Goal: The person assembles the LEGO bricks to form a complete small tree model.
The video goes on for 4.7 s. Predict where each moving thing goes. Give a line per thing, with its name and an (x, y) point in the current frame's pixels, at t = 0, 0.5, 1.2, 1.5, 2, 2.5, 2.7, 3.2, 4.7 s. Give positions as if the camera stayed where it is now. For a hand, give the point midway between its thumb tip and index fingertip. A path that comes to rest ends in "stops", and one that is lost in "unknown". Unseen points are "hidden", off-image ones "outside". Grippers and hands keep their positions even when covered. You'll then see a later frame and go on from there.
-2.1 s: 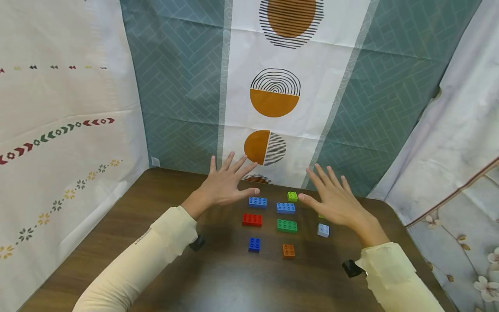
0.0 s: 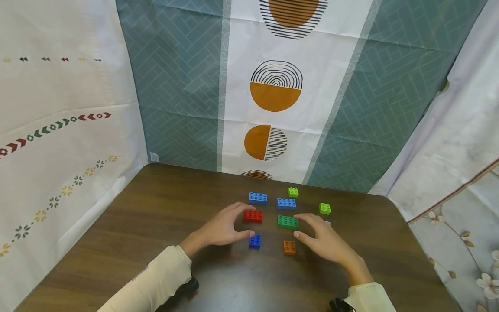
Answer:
small orange LEGO brick: (289, 248) (289, 248) (289, 246) (289, 246) (280, 237) (270, 236) (267, 235) (263, 235) (263, 236)
left hand: (253, 222) (252, 235) (252, 242) (253, 242) (258, 242) stops
right hand: (292, 225) (288, 240) (288, 247) (288, 246) (279, 238) (268, 238) (266, 237) (262, 237) (261, 238)

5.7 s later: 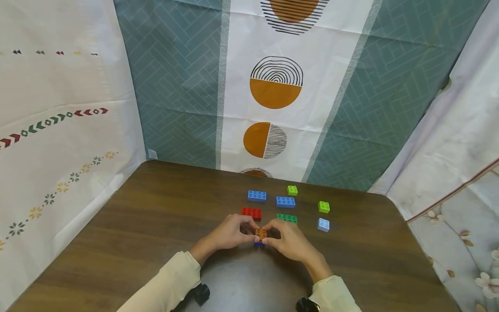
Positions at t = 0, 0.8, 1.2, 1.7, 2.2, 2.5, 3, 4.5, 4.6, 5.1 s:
small pale blue LEGO brick: (324, 224) (324, 224) (324, 224) (324, 224) (324, 224) (324, 224) (323, 224) (309, 222) (304, 222) (284, 227)
right hand: (260, 237) (268, 231) (283, 227) (301, 220) (318, 218) (325, 220) (326, 227) (311, 224) (306, 225) (287, 229)

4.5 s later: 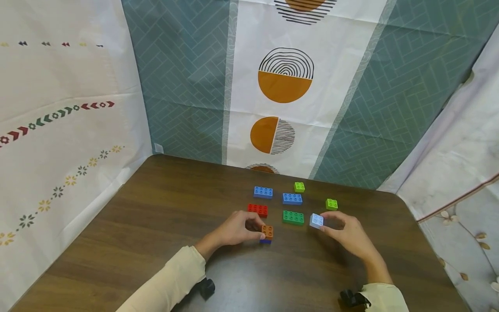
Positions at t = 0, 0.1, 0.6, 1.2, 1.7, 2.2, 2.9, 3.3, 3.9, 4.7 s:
small pale blue LEGO brick: (317, 221) (312, 221) (291, 225) (274, 226) (268, 228) stops
left hand: (263, 234) (263, 234) (263, 234) (263, 234) (262, 234) (263, 228) (263, 229) (263, 229) (263, 229) (263, 221)
right hand: (319, 223) (314, 223) (294, 226) (275, 228) (269, 230) stops

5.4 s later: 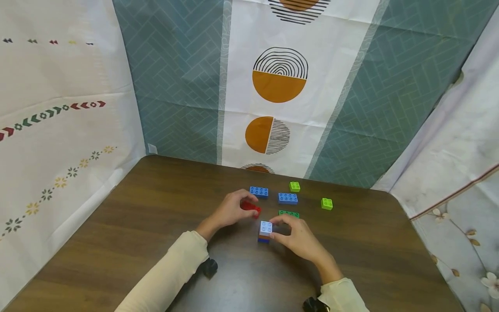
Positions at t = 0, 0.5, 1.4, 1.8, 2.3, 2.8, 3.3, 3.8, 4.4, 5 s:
long red LEGO brick: (251, 209) (250, 209) (251, 211) (251, 214) (254, 219) stops
left hand: (254, 208) (252, 210) (251, 211) (251, 216) (255, 220) stops
right hand: (267, 230) (268, 229) (267, 229) (267, 228) (267, 228) (267, 229) (267, 228) (266, 228) (270, 224) (286, 212)

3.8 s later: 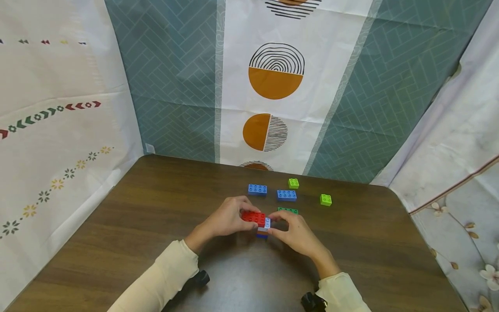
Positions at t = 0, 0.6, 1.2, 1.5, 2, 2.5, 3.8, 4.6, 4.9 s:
long green LEGO brick: (288, 211) (288, 211) (288, 211) (288, 211) (287, 214) (288, 215) (277, 220) stops
right hand: (265, 226) (269, 221) (285, 209) (284, 212) (283, 213) (284, 215) (271, 221) stops

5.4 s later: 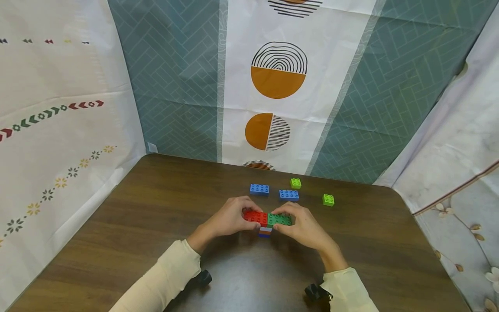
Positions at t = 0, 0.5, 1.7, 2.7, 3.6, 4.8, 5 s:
right hand: (269, 221) (269, 222) (272, 219) (293, 190) (293, 195) (290, 200) (287, 203)

